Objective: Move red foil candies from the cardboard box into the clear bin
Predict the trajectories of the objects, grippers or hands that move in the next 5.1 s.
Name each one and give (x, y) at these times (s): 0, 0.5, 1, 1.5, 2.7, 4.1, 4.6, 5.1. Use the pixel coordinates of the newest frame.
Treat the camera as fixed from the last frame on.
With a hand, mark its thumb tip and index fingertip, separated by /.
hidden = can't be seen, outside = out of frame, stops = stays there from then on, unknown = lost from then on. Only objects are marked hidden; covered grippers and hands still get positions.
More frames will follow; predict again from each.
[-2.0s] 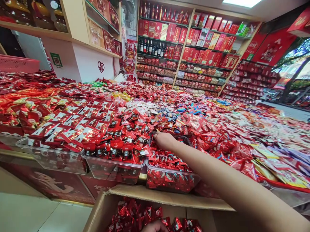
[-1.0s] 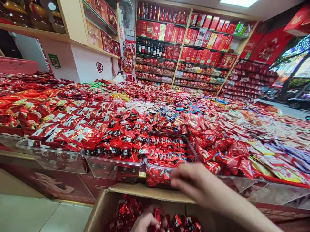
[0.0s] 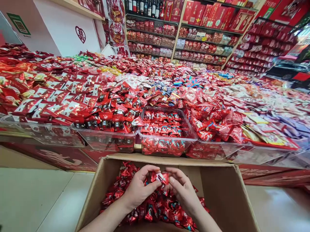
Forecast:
red foil candy: (163, 179) (162, 181) (159, 124) (150, 126) hidden hidden hidden hidden
left hand: (160, 183)/(159, 171) (158, 180)/(160, 175) (158, 182)/(160, 178) (159, 188)/(161, 182) (156, 174)/(158, 167) (160, 184)/(161, 179) (153, 209)/(157, 196) (153, 205)/(155, 195)
right hand: (169, 179)/(166, 171) (164, 186)/(167, 188) (160, 125)/(165, 126) (149, 129)/(153, 127) (168, 183)/(162, 183) (178, 125)/(177, 126) (170, 205)/(162, 199) unknown

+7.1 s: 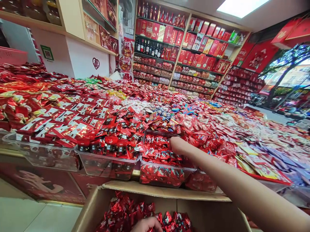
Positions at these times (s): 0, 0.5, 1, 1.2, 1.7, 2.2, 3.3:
red foil candy: hidden hidden hidden (151, 222) (155, 219) (156, 216) (173, 158)
right hand: (173, 148)/(171, 149) (177, 145)/(175, 147) (163, 175)/(162, 180) outside/(159, 227) (160, 221)/(160, 223) outside/(157, 219) (175, 159)/(174, 160)

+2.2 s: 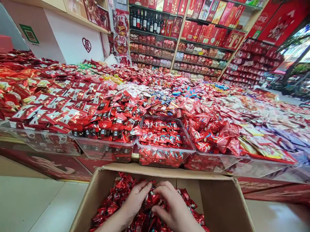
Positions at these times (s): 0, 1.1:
red foil candy: (153, 192) (169, 141)
left hand: (153, 184)/(156, 186) (156, 192)/(160, 196)
right hand: (156, 207)/(153, 194) (171, 142)/(170, 143)

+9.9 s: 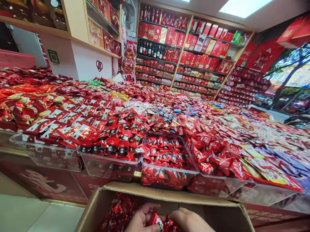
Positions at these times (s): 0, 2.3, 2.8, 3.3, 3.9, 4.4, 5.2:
red foil candy: (156, 221) (149, 134) hidden hidden hidden hidden hidden
right hand: outside/(169, 230) (153, 141)/(151, 141) unknown

